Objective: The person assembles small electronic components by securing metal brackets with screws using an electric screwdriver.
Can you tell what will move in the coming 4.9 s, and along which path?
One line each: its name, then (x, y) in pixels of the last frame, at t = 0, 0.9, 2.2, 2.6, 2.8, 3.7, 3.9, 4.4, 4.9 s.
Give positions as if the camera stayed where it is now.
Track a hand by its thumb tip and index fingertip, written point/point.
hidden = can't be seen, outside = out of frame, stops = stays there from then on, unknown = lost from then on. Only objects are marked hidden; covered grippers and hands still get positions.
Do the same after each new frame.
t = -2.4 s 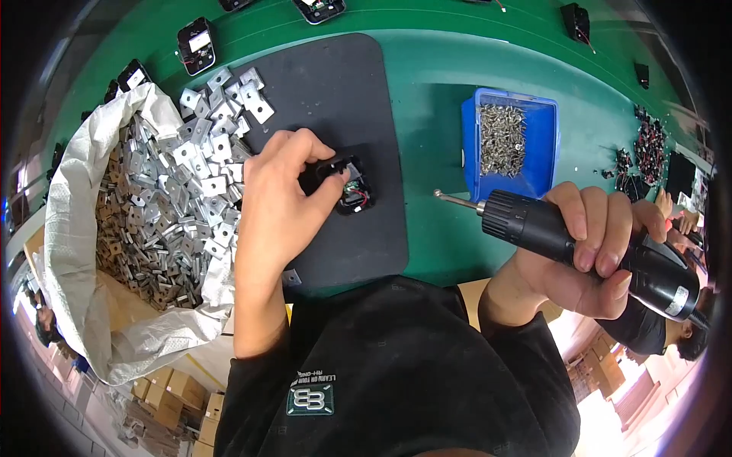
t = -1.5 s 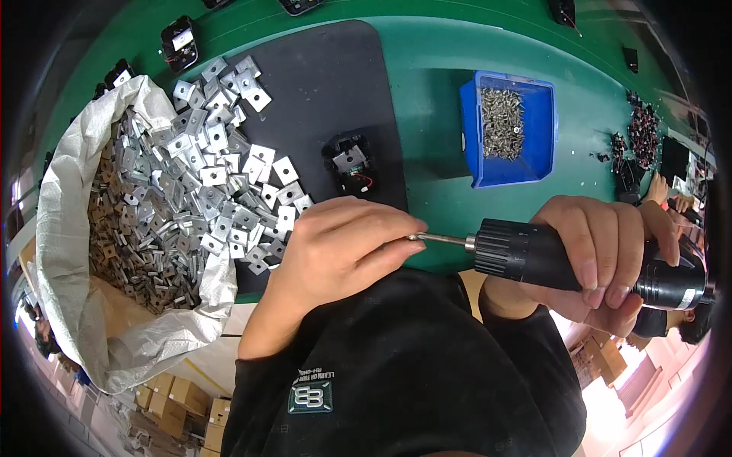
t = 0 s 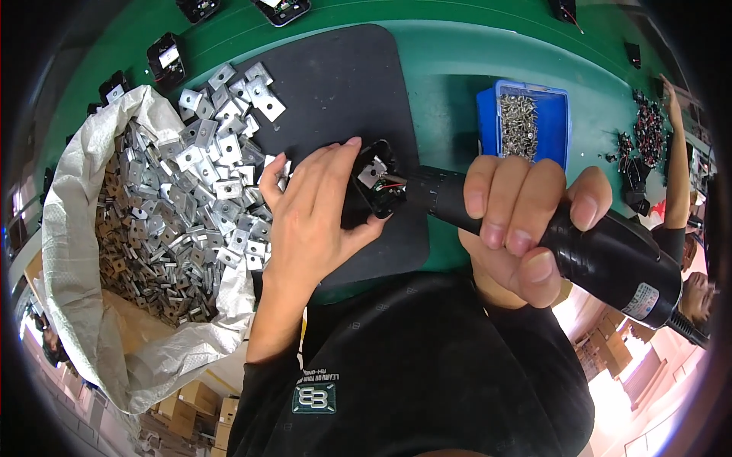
black electric screwdriver: (555, 238) (538, 228) (620, 254) (623, 252) (627, 246) (633, 201) (636, 210) (638, 224) (631, 212)
black plastic housing with wires: (376, 179) (383, 181) (213, 25) stops
black plastic housing with wires: hidden hidden (132, 75) (181, 17) (176, 11) (372, 181) stops
square metal bracket: (373, 173) (380, 171) (214, 21) stops
square metal bracket: hidden hidden hidden hidden hidden hidden hidden (299, 120) (357, 185)
left hand: (371, 212)/(356, 143) (376, 214)/(368, 146) outside (178, 15)/(157, 15) (157, 1)/(147, 1) (257, 120)/(244, 80) (262, 113)/(258, 73) (301, 131)/(287, 127) (355, 194)/(341, 187)
right hand: (533, 287)/(594, 220) (521, 277)/(574, 227) (621, 288)/(664, 235) (625, 284)/(666, 227) (634, 278)/(673, 223) (646, 210)/(669, 171) (650, 220)/(674, 183) (658, 241)/(679, 201) (645, 218)/(666, 179)

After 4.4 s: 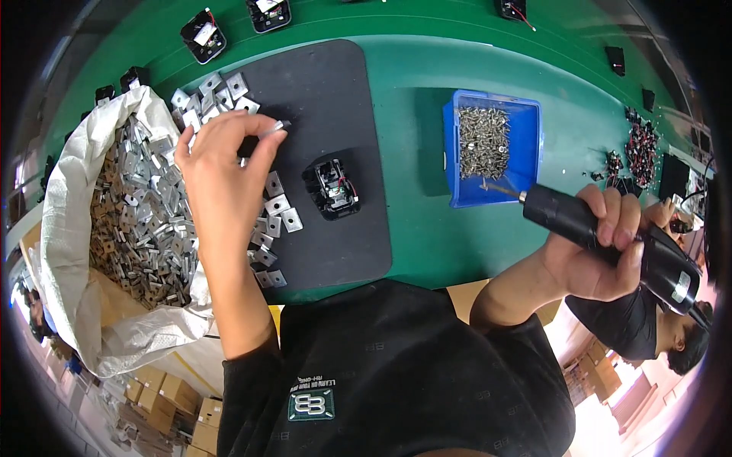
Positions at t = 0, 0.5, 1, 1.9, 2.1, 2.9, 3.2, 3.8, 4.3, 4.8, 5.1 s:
black electric screwdriver: (612, 238) (605, 225) (606, 244) (604, 248) (604, 251) (602, 264) (596, 269) (567, 285) (563, 299) (545, 306) (538, 309)
square metal bracket: (274, 127) (321, 189) (316, 177) (331, 173) (336, 176) stops
small silver screw: (485, 184) (490, 186) (494, 188) (487, 191) (487, 193) (481, 200) (468, 205) (412, 239) (381, 255) (370, 273) (368, 269)
left hand: (276, 138)/(264, 133) (318, 198)/(304, 190) (316, 186)/(307, 183) (330, 182)/(324, 164) (325, 185)/(325, 152) (330, 183)/(340, 143) (326, 180)/(337, 149) (397, 251)/(398, 203) (379, 257)/(388, 244) (362, 273)/(389, 261) (370, 277)/(387, 250)
right hand: (635, 255)/(661, 212) (621, 231)/(647, 189) (624, 260)/(654, 222) (619, 270)/(653, 226) (620, 277)/(656, 230) (624, 308)/(667, 261) (620, 320)/(666, 267) (597, 351)/(649, 289) (595, 373)/(651, 306) (573, 382)/(640, 318) (556, 396)/(628, 339)

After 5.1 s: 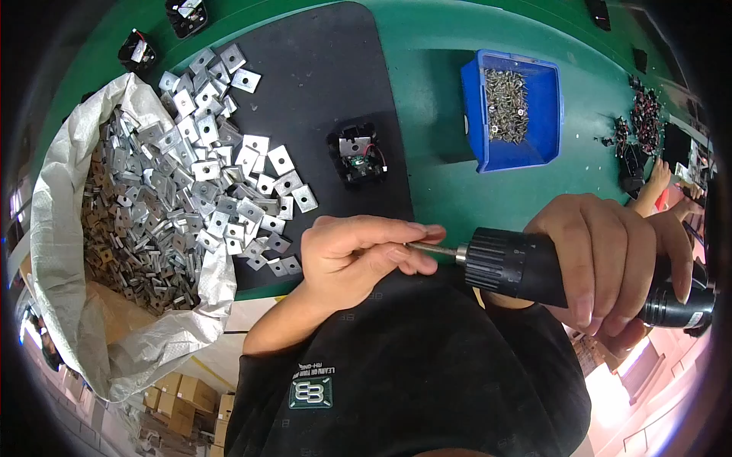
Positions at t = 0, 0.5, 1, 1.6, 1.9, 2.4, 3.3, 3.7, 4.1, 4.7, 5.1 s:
black electric screwdriver: (589, 274) (568, 226) (530, 190) (529, 217) (624, 228) (625, 174) (627, 187) (624, 194) (618, 191) (625, 205) (621, 197)
black plastic housing with wires: (359, 154) (365, 157) (371, 162) (369, 158) (360, 106) outside stops
black plastic housing with wires: hidden hidden hidden hidden outside outside (329, 89) (330, 122) stops
square metal bracket: (356, 146) (360, 147) (366, 149) (362, 144) (360, 84) outside stops
square metal bracket: hidden hidden hidden hidden hidden hidden hidden hidden hidden (294, 161) (331, 125)
small silver screw: (407, 244) (379, 175) (353, 138) (354, 131) hidden hidden hidden hidden hidden hidden hidden
left hand: (404, 253)/(418, 222) (363, 196)/(352, 107) (366, 194)/(369, 117) (368, 192)/(368, 116) (358, 141)/(356, 52) outside (338, 119)/(316, 45) (286, 163)/(250, 103) (279, 180)/(266, 149) (279, 172)/(273, 160) (312, 142)/(300, 131)
right hand: (610, 363)/(674, 299) (588, 306)/(653, 224) (524, 247)/(595, 167) (477, 275)/(554, 237) (632, 287)/(686, 240) (614, 150)/(651, 133) (628, 192)/(666, 161) (637, 212)/(673, 181) (637, 214)/(669, 181) (640, 237)/(679, 195) (633, 215)/(669, 175)

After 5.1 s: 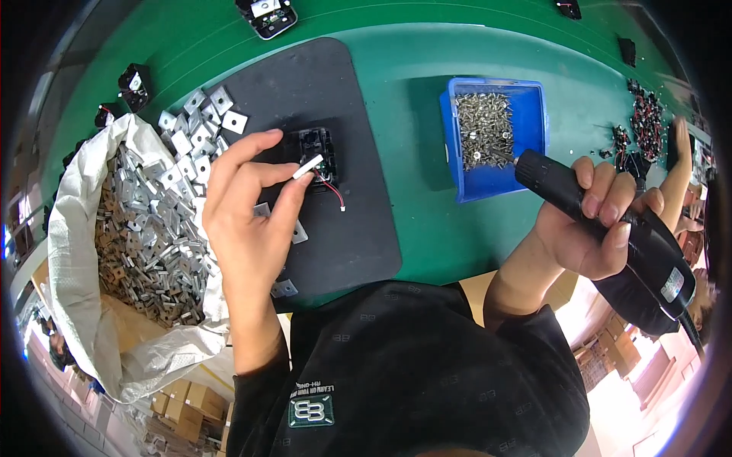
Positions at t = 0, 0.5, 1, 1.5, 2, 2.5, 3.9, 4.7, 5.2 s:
black electric screwdriver: (606, 223) (619, 204) (625, 196) (615, 200) (627, 243) (624, 274) (574, 304) (459, 246) (441, 223)
black plastic housing with wires: (311, 158) (317, 171) (319, 170) (320, 170) (320, 170) (320, 170) (320, 170) (343, 186) (342, 183)
square metal bracket: (308, 167) (316, 161) (319, 160) (319, 165) (319, 165) (319, 165) (319, 165) (343, 170) (342, 168)
small silver screw: hidden hidden hidden hidden (511, 159) (507, 187) (405, 244) (302, 180) (300, 172)
left hand: (295, 179)/(282, 171) (302, 167)/(297, 138) (300, 166)/(302, 136) (319, 165)/(299, 120) (435, 197)/(446, 168) (478, 194)/(493, 172) (414, 271)/(418, 209) (353, 205)/(346, 138) (351, 208)/(346, 137)
right hand: (618, 243)/(662, 197) (626, 212)/(672, 174) (622, 189)/(657, 153) (596, 174)/(648, 145) (644, 277)/(692, 231) (639, 334)/(683, 291) (580, 392)/(651, 341) (461, 300)/(559, 216) (454, 286)/(546, 197)

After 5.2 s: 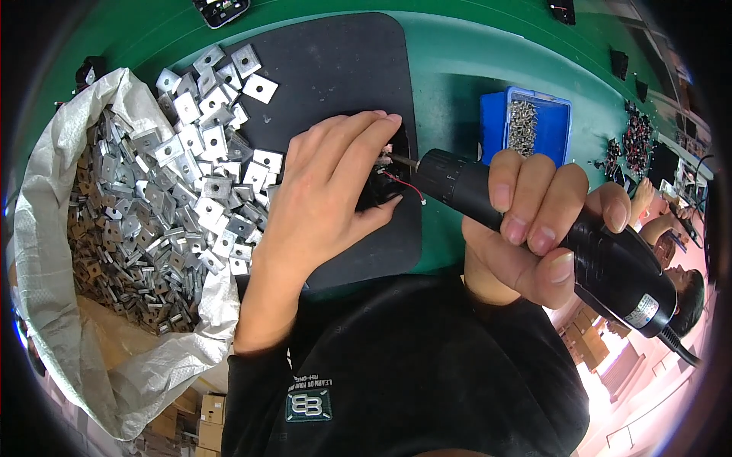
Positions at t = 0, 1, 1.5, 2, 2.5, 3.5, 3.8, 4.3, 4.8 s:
black electric screwdriver: (549, 228) (550, 216) (534, 248) (597, 263) (563, 248) (552, 232) (568, 239) (625, 220) (631, 237)
black plastic housing with wires: (385, 171) (390, 168) (385, 169) (389, 132) outside outside stops
black plastic housing with wires: outside outside outside outside outside (303, 1) (378, 149) stops
square metal bracket: (384, 154) (389, 153) (389, 134) (390, 113) (390, 62) outside stops
left hand: (380, 198)/(396, 122) (381, 197)/(397, 120) (379, 197)/(400, 116) (391, 160)/(404, 75) (423, 4)/outside (329, 14)/outside (397, 189)/(361, 103) (242, 156)/(208, 133) (296, 167)/(285, 157)
right hand: (554, 283)/(634, 220) (560, 287)/(629, 217) (497, 303)/(565, 277) (572, 303)/(627, 230) (517, 259)/(550, 195) (511, 250)/(533, 187) (542, 263)/(566, 194) (626, 213)/(641, 191) (642, 254)/(665, 223)

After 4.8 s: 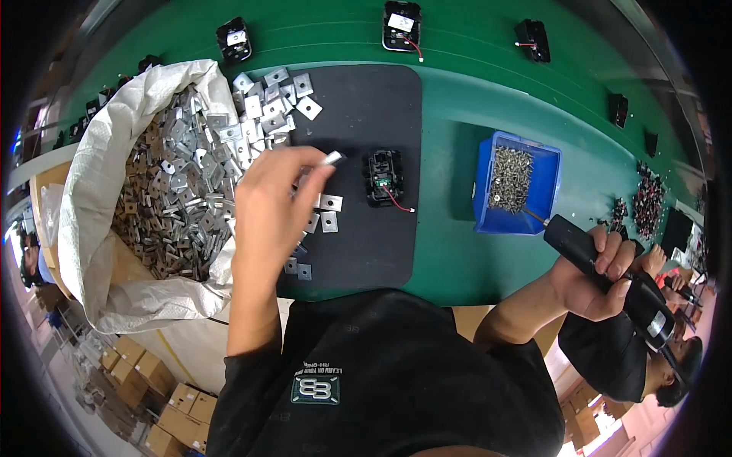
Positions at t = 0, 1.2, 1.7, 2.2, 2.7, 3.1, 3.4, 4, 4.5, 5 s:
black electric screwdriver: (612, 276) (605, 259) (612, 296) (608, 298) (596, 305) (584, 316) (580, 318) (577, 305) (550, 259) (506, 213)
square metal bracket: (331, 159) (389, 168) (389, 168) (389, 168) (389, 168) (389, 168) (389, 168) (389, 168) (385, 170) (390, 176)
small silver screw: hidden hidden (527, 212) (515, 219) (471, 219) (453, 241) (446, 240) (448, 230) (414, 184) (375, 149)
left hand: (322, 173)/(316, 163) (408, 175)/(414, 136) (497, 219)/(515, 204) (491, 224)/(502, 212) (465, 230)/(461, 212) (447, 258)/(446, 225) (445, 256)/(443, 226) (436, 240)/(444, 219) (382, 210)/(378, 138) (390, 214)/(386, 150)
right hand: (623, 292)/(650, 261) (609, 272)/(644, 243) (620, 341)/(659, 302) (615, 344)/(656, 299) (607, 357)/(654, 308) (596, 378)/(649, 328) (589, 380)/(643, 334) (590, 368)/(646, 311) (547, 311)/(605, 249) (468, 251)/(535, 195)

